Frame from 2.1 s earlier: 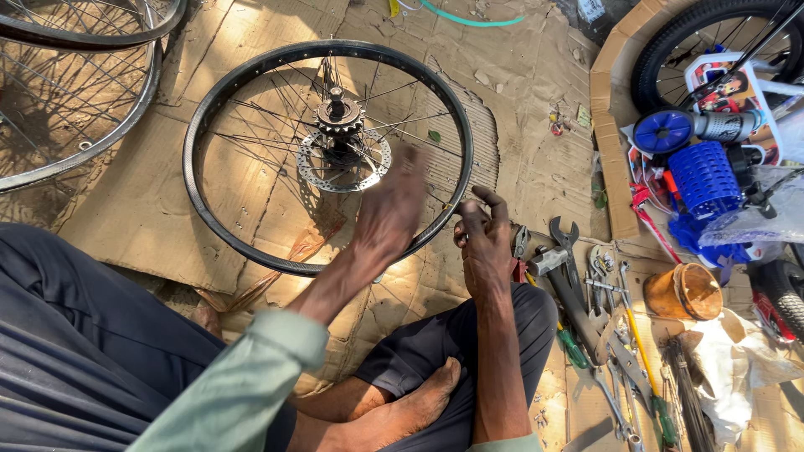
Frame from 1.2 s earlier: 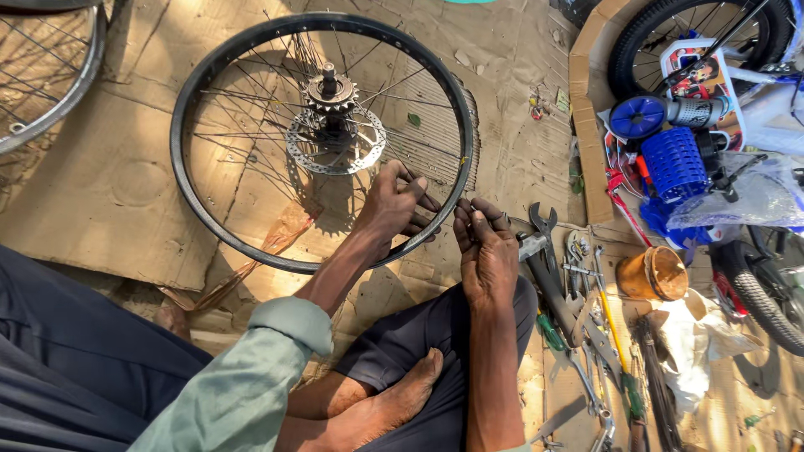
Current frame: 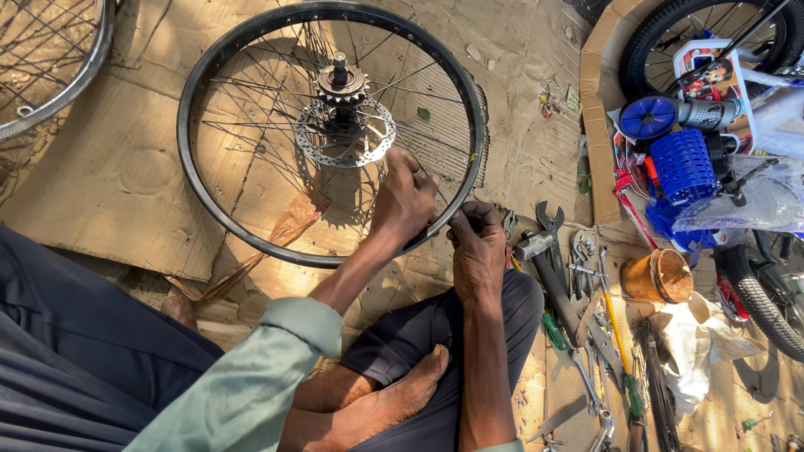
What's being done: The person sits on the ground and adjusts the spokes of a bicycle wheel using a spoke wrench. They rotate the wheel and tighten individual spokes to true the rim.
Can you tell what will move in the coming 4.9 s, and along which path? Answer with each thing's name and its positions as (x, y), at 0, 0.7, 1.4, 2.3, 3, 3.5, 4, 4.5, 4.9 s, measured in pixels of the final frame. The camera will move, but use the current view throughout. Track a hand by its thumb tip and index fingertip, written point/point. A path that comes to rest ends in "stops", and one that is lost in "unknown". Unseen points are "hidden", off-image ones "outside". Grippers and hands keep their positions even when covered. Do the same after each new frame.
black-rimmed bicycle wheel with sprocket, brake disc and loose spokes: (333, 129) (335, 128) (337, 128) (344, 119) (349, 126) (355, 112) (365, 118) (359, 119) (360, 125)
left hand: (431, 171)/(411, 162) (459, 195)/(458, 167) (451, 190)/(454, 172) (337, 107)/(313, 64) (292, 85)/(299, 89) (353, 138)/(358, 137) (352, 129)/(353, 135) (323, 89)/(327, 76) (336, 84)/(337, 77)
right hand: (454, 212)/(462, 209) (445, 223)/(453, 212) (448, 214)/(446, 211) (484, 208)/(463, 200) (480, 178)/(469, 167) (468, 158)/(471, 146) (464, 174)/(468, 157) (458, 181)/(457, 165) (454, 189)/(451, 177)

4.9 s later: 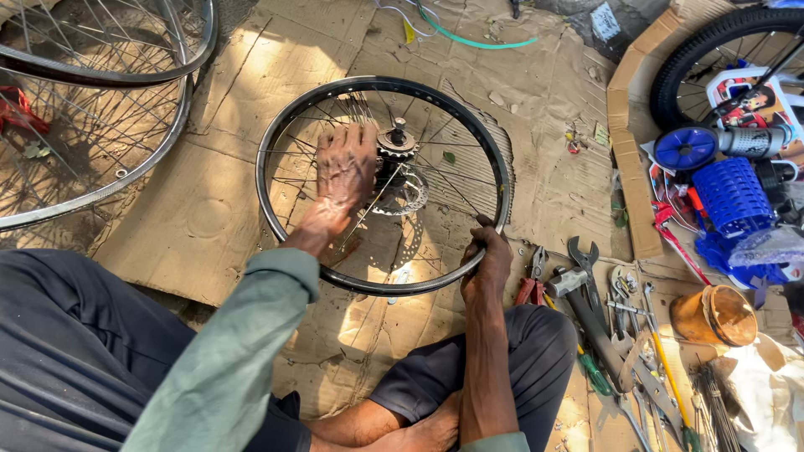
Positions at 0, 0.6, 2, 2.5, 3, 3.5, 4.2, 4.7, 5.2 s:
black-rimmed bicycle wheel with sprocket, brake disc and loose spokes: (387, 178) (378, 181) (405, 193) (400, 196) (399, 197) (364, 199) (388, 200) (402, 207) (393, 204)
left hand: (363, 146)/(364, 141) (365, 190)/(353, 190) (395, 152)/(397, 170) (403, 135)/(409, 149) (394, 139)/(381, 181) (377, 199)/(349, 227) (408, 223)/(419, 230) (404, 221)/(416, 231) (410, 229)/(416, 234)
right hand: (478, 230)/(476, 219) (482, 219)/(482, 203) (475, 265)/(493, 251) (468, 276)/(490, 259) (471, 273)/(489, 257) (474, 245)/(477, 231) (502, 224)/(501, 202) (519, 231)/(523, 211) (506, 223)/(504, 218)

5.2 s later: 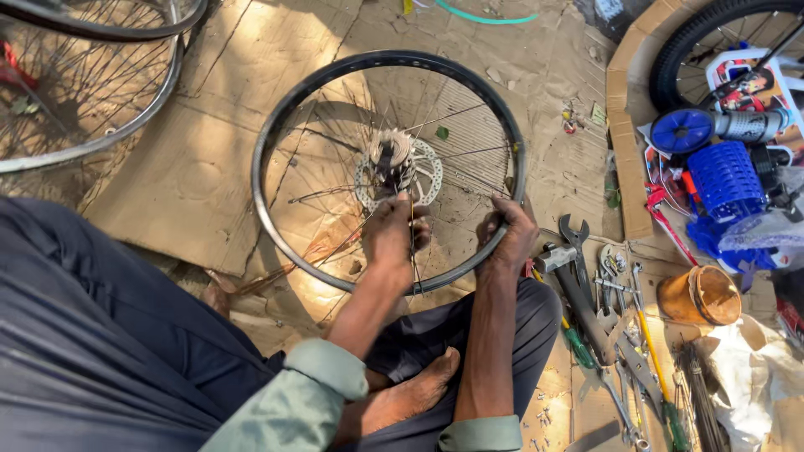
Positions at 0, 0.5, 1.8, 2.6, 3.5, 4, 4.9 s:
black-rimmed bicycle wheel with sprocket, brake disc and loose spokes: (389, 171) (390, 173) (376, 176) (385, 174) (374, 179) (380, 172) (397, 171)
left hand: (405, 196)/(411, 201) (407, 194)/(401, 198) (443, 198)/(424, 216) (446, 203)/(426, 213) (451, 209)/(425, 224) (425, 210)/(415, 227) (377, 184)/(377, 197)
right hand: (500, 193)/(498, 190) (503, 198)/(510, 176) (525, 172)/(502, 171) (540, 180)/(517, 171) (530, 204)/(516, 203) (530, 197)/(515, 195) (533, 177)/(525, 184)

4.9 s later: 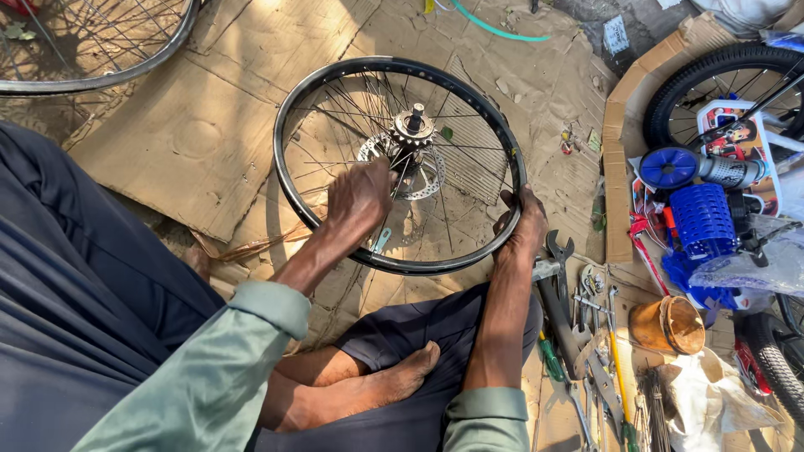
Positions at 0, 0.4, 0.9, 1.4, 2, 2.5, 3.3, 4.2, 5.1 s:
black-rimmed bicycle wheel with sprocket, brake disc and loose spokes: (401, 161) (409, 164) (409, 163) (408, 161) (409, 161) (409, 161) (412, 159) (414, 144) (410, 142)
left hand: (379, 170)/(377, 183) (386, 137)/(389, 134) (399, 159)/(391, 154) (380, 181)/(383, 180) (377, 183)/(380, 178) (394, 182)/(388, 183) (392, 170)/(392, 179) (443, 166)/(403, 148) (458, 193)/(447, 180)
right hand: (530, 187)/(520, 193) (535, 196)/(523, 201) (534, 199)/(524, 202) (534, 194)/(526, 197) (532, 193)/(524, 197) (532, 192)/(523, 196) (547, 181)/(541, 189) (544, 171)/(538, 179) (537, 171)/(534, 176)

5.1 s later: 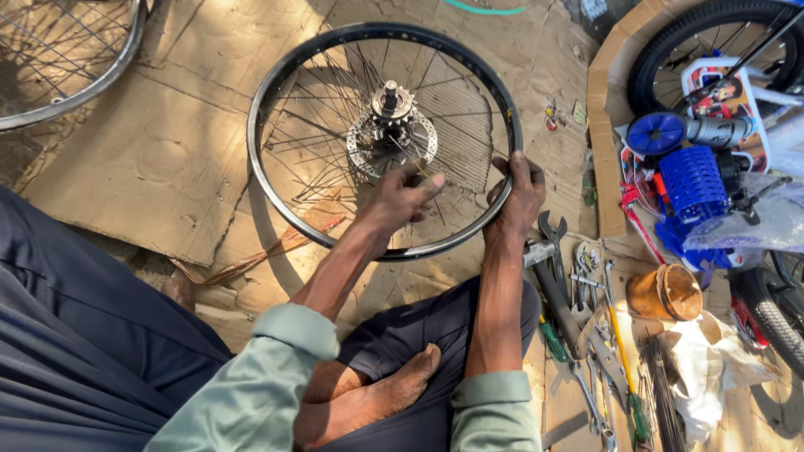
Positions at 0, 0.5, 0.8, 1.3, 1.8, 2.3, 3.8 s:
black-rimmed bicycle wheel with sprocket, brake disc and loose spokes: (386, 136) (379, 142) (382, 143) (371, 159) stops
left hand: (440, 185)/(428, 171) (455, 196)/(421, 189) (460, 193)/(450, 179) (479, 211)/(485, 195) (478, 215)/(487, 192) (479, 213)/(485, 188) (483, 190)/(483, 177)
right hand: (518, 154)/(515, 160) (519, 143)/(516, 150) (522, 152)/(518, 158) (542, 175)/(517, 176) (539, 231)/(536, 223) (520, 213)/(516, 208) (510, 202)/(516, 195)

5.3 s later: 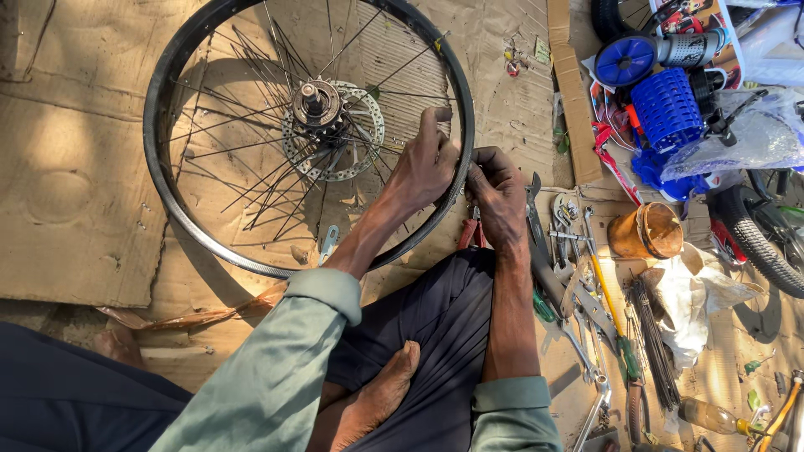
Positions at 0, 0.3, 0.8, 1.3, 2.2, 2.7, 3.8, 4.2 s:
left hand: (453, 147)/(448, 117) (452, 142)/(448, 114) (452, 144)/(447, 113) (420, 177)/(421, 187) (429, 162)/(426, 170) (429, 160)/(421, 171) (427, 156)/(426, 168) (423, 152)/(410, 157)
right hand: (467, 162)/(465, 158) (468, 164)/(467, 159) (471, 157)/(468, 153) (491, 158)/(486, 153) (471, 200)/(473, 188) (457, 208)/(465, 200) (455, 205)/(464, 199) (452, 197)/(454, 195)

